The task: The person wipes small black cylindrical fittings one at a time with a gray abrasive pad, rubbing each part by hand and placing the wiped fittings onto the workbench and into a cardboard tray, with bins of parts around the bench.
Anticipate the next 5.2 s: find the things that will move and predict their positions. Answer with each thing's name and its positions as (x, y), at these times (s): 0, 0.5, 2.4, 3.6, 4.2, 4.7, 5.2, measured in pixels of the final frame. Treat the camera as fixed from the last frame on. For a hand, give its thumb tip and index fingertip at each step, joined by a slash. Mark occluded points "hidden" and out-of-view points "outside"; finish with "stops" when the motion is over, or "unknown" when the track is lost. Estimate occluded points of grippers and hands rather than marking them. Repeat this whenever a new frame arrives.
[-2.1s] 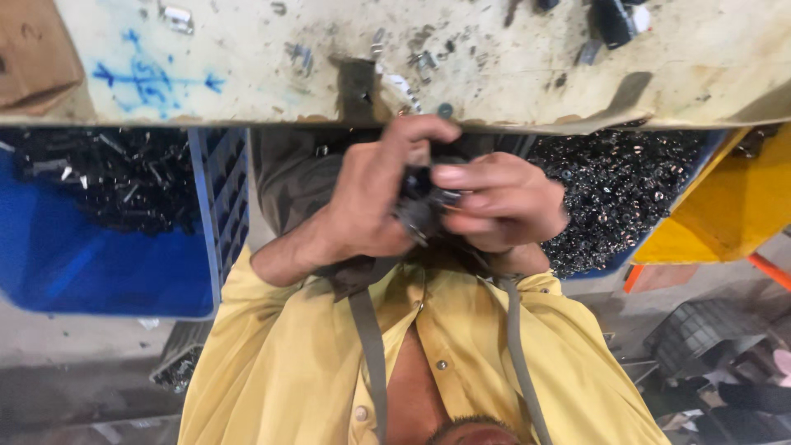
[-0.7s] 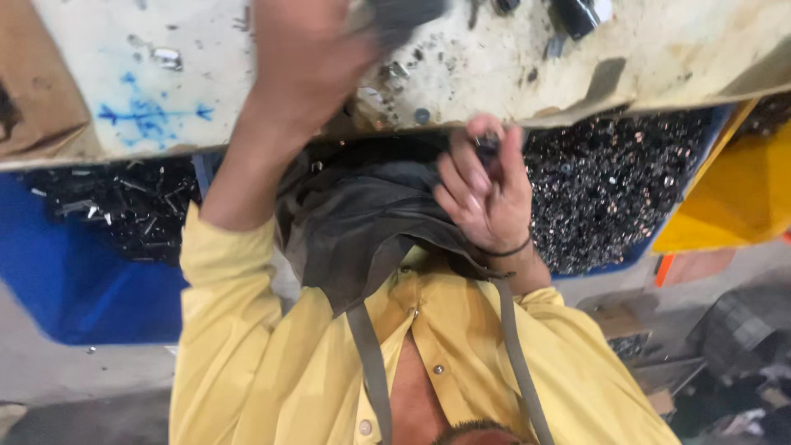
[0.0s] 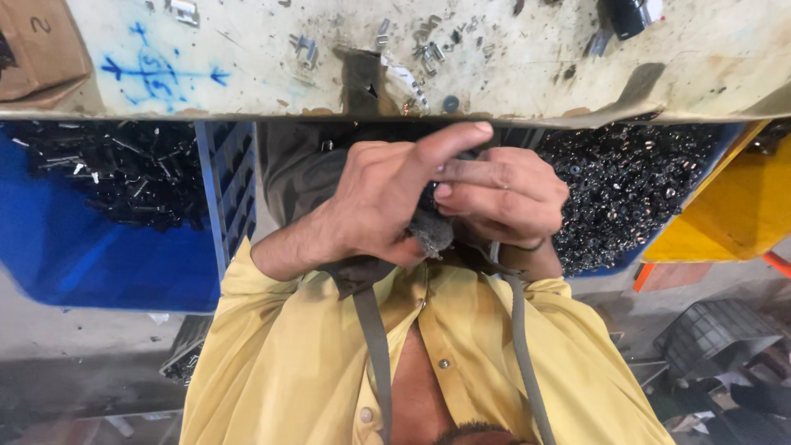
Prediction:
gray abrasive pad: (430, 231) (417, 241) hidden outside outside outside outside
black cylindrical fitting: (430, 198) (420, 215) hidden hidden hidden hidden hidden
handful of small black inserts: hidden hidden hidden (644, 181) (646, 187) (640, 183) (630, 167)
left hand: (433, 238)/(465, 133) (413, 244)/(471, 131) unknown
right hand: (446, 206)/(451, 193) (424, 212)/(437, 206) (576, 121)/(642, 109) (688, 165)/(682, 148) (692, 175)/(686, 166) (675, 178)/(682, 164) (664, 162)/(666, 155)

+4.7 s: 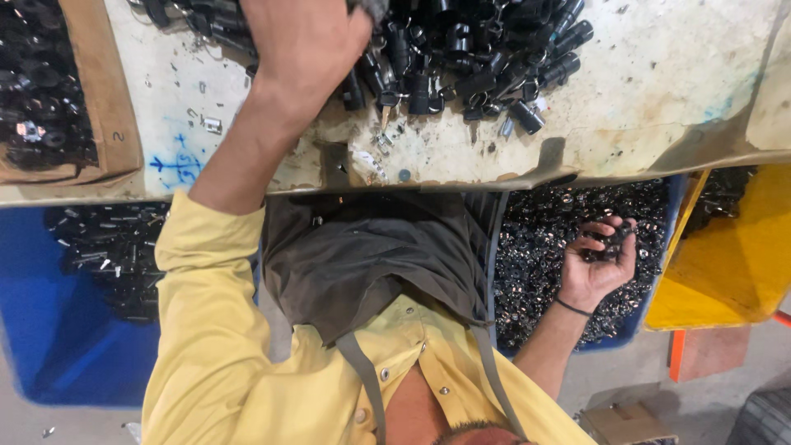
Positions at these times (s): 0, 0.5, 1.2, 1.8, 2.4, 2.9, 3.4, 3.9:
gray abrasive pad: (334, 68) (290, 34) (336, 220) (363, 234) (364, 237) (350, 237) (355, 244) (314, 252)
handful of small black inserts: (604, 244) (580, 224) (441, 201) (428, 210) (443, 214) (424, 206) (414, 214) (425, 208)
black cylindrical fitting: hidden hidden (357, 196) (403, 199) (395, 213) (383, 209) (382, 214) (409, 178)
right hand: (632, 235)/(634, 223) (607, 217)/(605, 211) (452, 174)/(441, 174) (426, 201)/(420, 182) (414, 223)/(417, 203) (408, 214)/(405, 195) (402, 212)/(395, 202) (433, 169)/(413, 160)

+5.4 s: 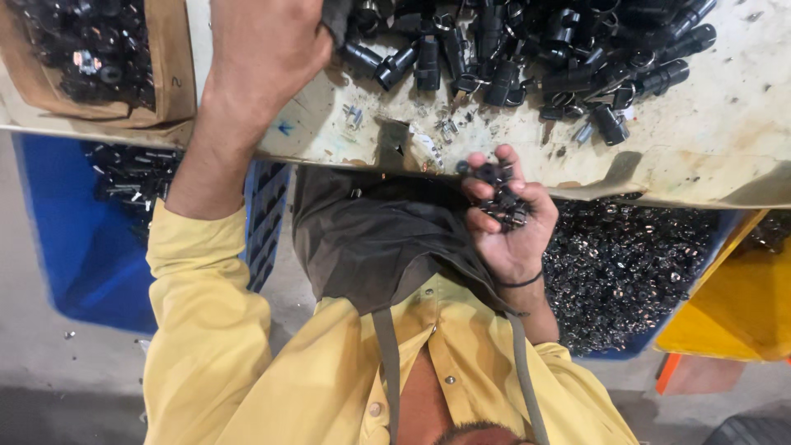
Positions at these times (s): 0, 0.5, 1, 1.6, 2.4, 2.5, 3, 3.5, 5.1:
gray abrasive pad: hidden hidden hidden (442, 234) (370, 195) (389, 209) (419, 253) (430, 268) (271, 93)
handful of small black inserts: (499, 198) (470, 212) (482, 222) (483, 224) (465, 208) (470, 209) (481, 242) hidden (480, 213)
black cylindrical fitting: hidden hidden hidden (455, 208) (342, 186) (370, 198) (422, 226) (431, 238) hidden
right hand: (515, 186)/(501, 158) (487, 182)/(467, 175) (498, 201)/(483, 185) (484, 205)/(485, 200) (482, 181)/(460, 157) (484, 186)/(471, 168) (448, 233)/(455, 224) (441, 241)/(448, 231) (511, 193)/(479, 187)

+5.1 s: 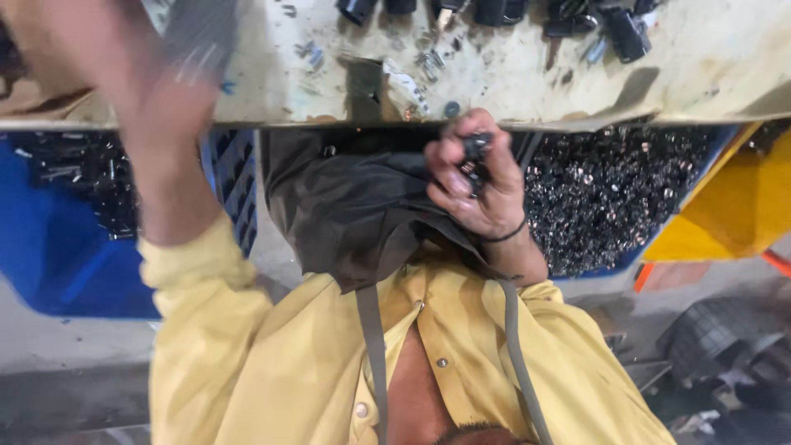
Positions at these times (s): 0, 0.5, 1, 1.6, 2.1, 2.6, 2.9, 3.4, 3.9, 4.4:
gray abrasive pad: (198, 37) (425, 225) (204, 217) (265, 118) (426, 179) (429, 224) (420, 231) (221, 80) (102, 53) (431, 228)
handful of small black inserts: (475, 161) (509, 135) (541, 112) (475, 157) (476, 147) (475, 158) (475, 163) (474, 174) (468, 156) hidden
black cylindrical fitting: hidden hidden hidden (249, 39) (424, 160) (426, 190) hidden hidden hidden hidden
black cylindrical fitting: hidden hidden hidden hidden hidden hidden hidden hidden outside (426, 197)
left hand: (202, 20)/outside (412, 232)/(435, 133) (229, 201)/(146, 134) (329, 82)/(289, 54) (415, 161)/(416, 149) (427, 220)/(443, 128) (403, 234)/(459, 127) (238, 68)/(156, 5) (156, 62)/(154, 8) (420, 228)/(447, 127)
right hand: (509, 134)/(471, 130) (439, 202)/(432, 189) (565, 101)/(548, 71) (499, 136)/(471, 133) (473, 155)/(473, 140) (433, 196)/(440, 184) (429, 203)/(429, 197) (515, 143)/(471, 136) (499, 147)/(475, 138) (434, 202)/(441, 189)

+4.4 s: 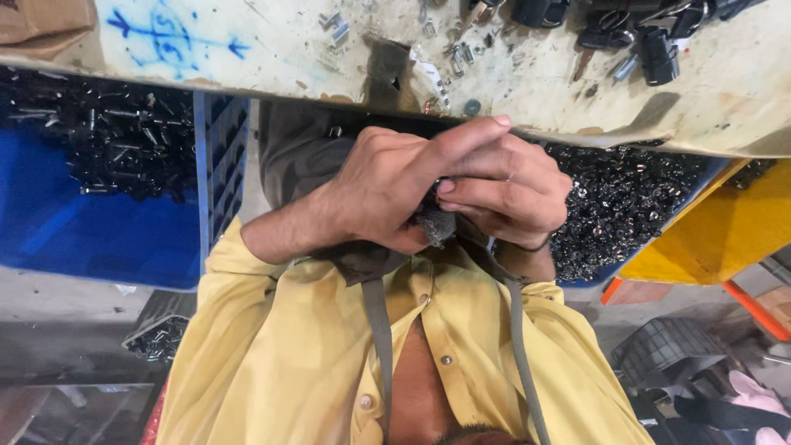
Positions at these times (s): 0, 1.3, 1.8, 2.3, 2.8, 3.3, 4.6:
gray abrasive pad: (434, 226) hidden (446, 207) (17, 11) (363, 136) (431, 228) outside
handful of small black inserts: hidden (483, 151) (504, 192) (471, 152) (484, 138) hidden (509, 143)
black cylindrical fitting: hidden hidden (457, 186) (151, 43) (341, 102) (431, 195) hidden
right hand: (441, 200)/(451, 188) (506, 160)/(492, 126) (469, 189)/(486, 168) (488, 129)/(461, 104) (512, 133)/(491, 92) (446, 199)/(442, 190) (530, 143)/(517, 117)

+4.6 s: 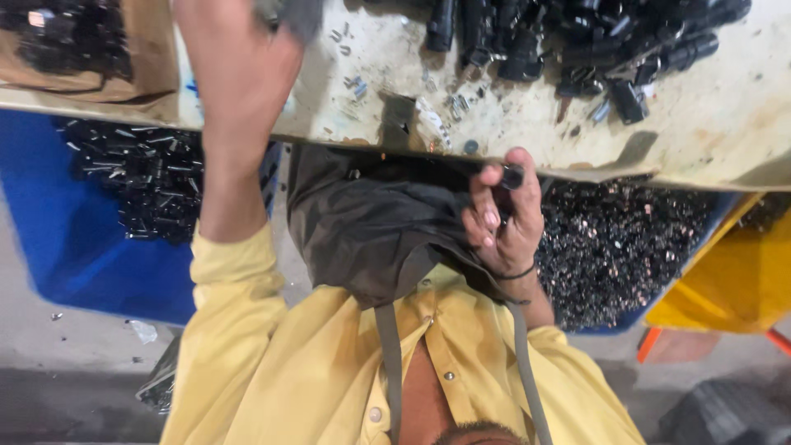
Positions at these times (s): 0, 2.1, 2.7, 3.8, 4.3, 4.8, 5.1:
gray abrasive pad: (300, 17) hidden outside (438, 222) (412, 231) (437, 242) (432, 240)
handful of small black inserts: (509, 180) (538, 156) (537, 122) hidden hidden hidden hidden
black cylindrical fitting: hidden hidden outside (434, 190) (434, 201) (434, 212) hidden
left hand: (286, 8)/outside outside outside (443, 202)/(451, 107) (411, 233)/(456, 146) (440, 231)/(483, 144) (424, 238)/(499, 152)
right hand: (528, 179)/(515, 158) (557, 152)/(542, 111) (562, 105)/(544, 86) (470, 187)/(469, 184) (422, 210)/(419, 203) (440, 212)/(445, 208) (446, 218)/(446, 211)

